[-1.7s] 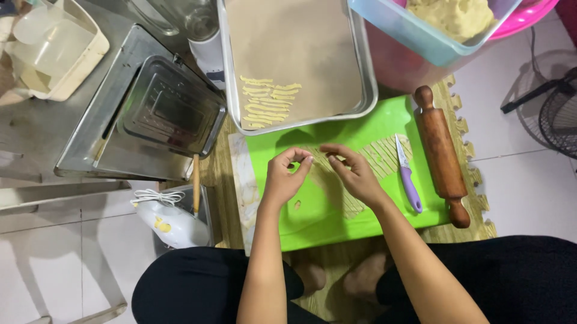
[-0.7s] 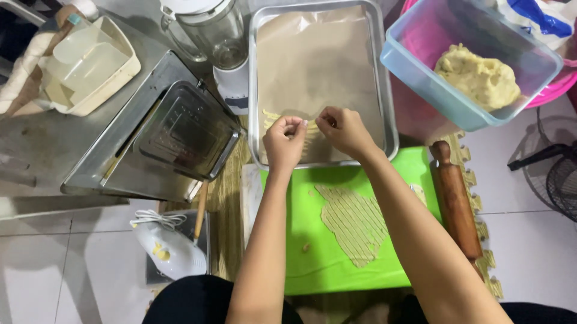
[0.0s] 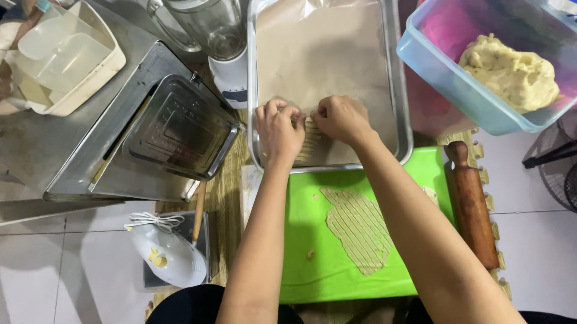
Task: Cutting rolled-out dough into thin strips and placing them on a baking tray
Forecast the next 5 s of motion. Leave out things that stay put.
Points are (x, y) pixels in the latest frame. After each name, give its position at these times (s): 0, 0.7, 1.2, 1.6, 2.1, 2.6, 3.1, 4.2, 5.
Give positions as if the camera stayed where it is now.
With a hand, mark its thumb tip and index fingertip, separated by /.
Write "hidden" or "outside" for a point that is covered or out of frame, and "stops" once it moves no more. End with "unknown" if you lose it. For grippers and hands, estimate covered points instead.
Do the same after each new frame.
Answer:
left hand: (302, 119)/(297, 117) (301, 119)/(296, 117) (300, 119)/(296, 118) (288, 119)/(294, 112) (284, 126)/(292, 107) (290, 129)/(299, 117) (295, 130)/(302, 117) (305, 114)/(301, 113) (306, 110)/(304, 111)
right hand: (321, 117)/(328, 122) (320, 119)/(332, 122) (328, 114)/(341, 119) (334, 119)/(344, 122) (341, 126)/(351, 127) (348, 130)/(352, 129) (360, 136)/(366, 134) (326, 119)/(323, 118) (327, 119)/(329, 118)

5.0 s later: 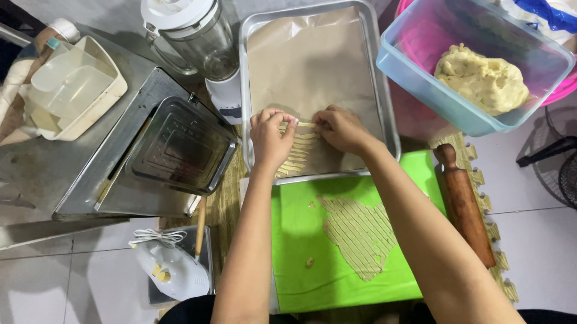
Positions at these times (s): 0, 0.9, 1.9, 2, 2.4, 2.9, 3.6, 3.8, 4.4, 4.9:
left hand: (296, 123)/(294, 124) (293, 131)/(289, 132) (286, 141)/(297, 132) (288, 141)/(298, 135) (284, 139)/(292, 128) (297, 136)/(306, 125) (317, 133)/(314, 132) (319, 133)/(313, 131) (320, 132)/(315, 131) (310, 135)/(318, 133)
right hand: (317, 130)/(319, 129) (312, 130)/(320, 135) (310, 130)/(327, 128) (310, 128)/(329, 129) (321, 119)/(342, 123) (322, 116)/(329, 132) (324, 110)/(325, 128) (334, 105)/(330, 122) (335, 110)/(328, 127) (341, 113)/(335, 127)

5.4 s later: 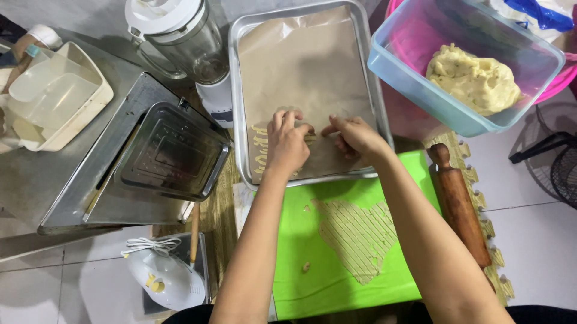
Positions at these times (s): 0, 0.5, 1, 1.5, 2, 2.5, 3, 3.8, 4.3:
left hand: (300, 139)/(311, 133) (304, 132)/(309, 130) (301, 136)/(312, 131) (299, 138)/(311, 132) (270, 153)/(284, 141) (256, 204)/(265, 197) (265, 214)/(273, 208) (311, 238)/(314, 227) (322, 247)/(323, 236)
right hand: (333, 117)/(328, 130) (332, 137)/(323, 129) (321, 143)/(318, 131) (318, 137)/(319, 132) (327, 138)/(327, 134) (323, 142)/(325, 139) (320, 142)/(324, 140) (375, 209)/(373, 208) (376, 268)/(374, 262)

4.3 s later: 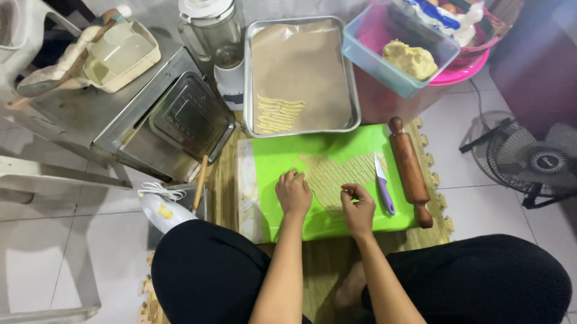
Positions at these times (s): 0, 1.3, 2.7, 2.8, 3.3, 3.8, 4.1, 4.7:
short thin dough strip: hidden (309, 160) (311, 133) (307, 125) (300, 116) (298, 124) (299, 125) hidden
left hand: (303, 183)/(304, 177) (300, 158)/(301, 158) (302, 127)/(305, 123) (297, 120)/(300, 116) (295, 113)/(295, 109) (286, 130)/(296, 122) stops
right hand: (343, 194)/(341, 188) (328, 160)/(328, 155) (314, 141)/(314, 139) (314, 132)/(314, 132) (308, 121)/(309, 121) (305, 122)/(311, 125) (306, 121)/(312, 124) (304, 124)/(316, 123)

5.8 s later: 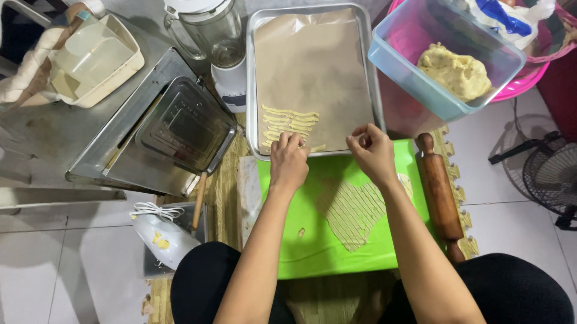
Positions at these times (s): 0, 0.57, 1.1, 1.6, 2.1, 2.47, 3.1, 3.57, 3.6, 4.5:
thin dough strip: hidden hidden (326, 181) (328, 182) (339, 181) (333, 181) (330, 171) (332, 167) (332, 166) (330, 153)
left hand: (298, 156)/(308, 153) (315, 180)/(319, 176) (312, 177)/(317, 172) (318, 175)/(317, 176) (332, 182)/(333, 180) (330, 173)/(333, 170) (326, 163)/(331, 158) (328, 155)/(333, 150) (328, 155)/(333, 149) (321, 143)/(323, 136)
right hand: (350, 142)/(353, 138) (368, 171)/(371, 169) (372, 178)/(374, 175) (367, 179)/(369, 174) (349, 185)/(342, 173) (340, 193)/(334, 183) (333, 188)/(334, 184) (335, 190)/(334, 181) (336, 191)/(334, 178) (338, 163)/(338, 159)

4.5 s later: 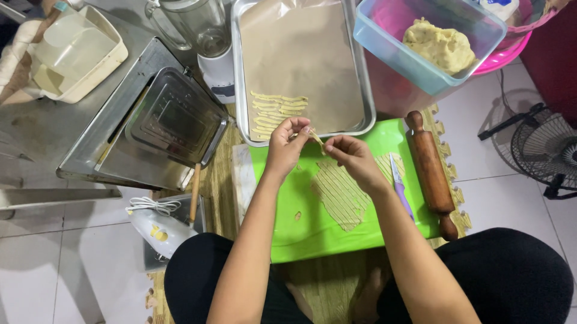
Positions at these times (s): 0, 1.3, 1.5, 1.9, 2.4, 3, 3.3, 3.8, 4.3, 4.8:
thin dough strip: (317, 140) (309, 124) (308, 127) (308, 128) (307, 128) (310, 128) (309, 127) (310, 127) stops
left hand: (307, 130)/(309, 123) (292, 137)/(305, 120) (294, 142)/(305, 126) (294, 139)/(303, 131) (294, 139)/(300, 133) (283, 138)/(295, 131) (287, 136)/(298, 133) (288, 136)/(297, 129) (287, 136)/(297, 132) (323, 185)/(329, 183)
right hand: (325, 149)/(326, 145) (318, 129)/(324, 131) (317, 128)/(325, 129) (315, 127)/(323, 128) (312, 127)/(324, 124) (325, 131)/(331, 126) (322, 132)/(326, 128) (323, 124)/(323, 121) (341, 125)/(327, 127) (354, 131)/(347, 125)

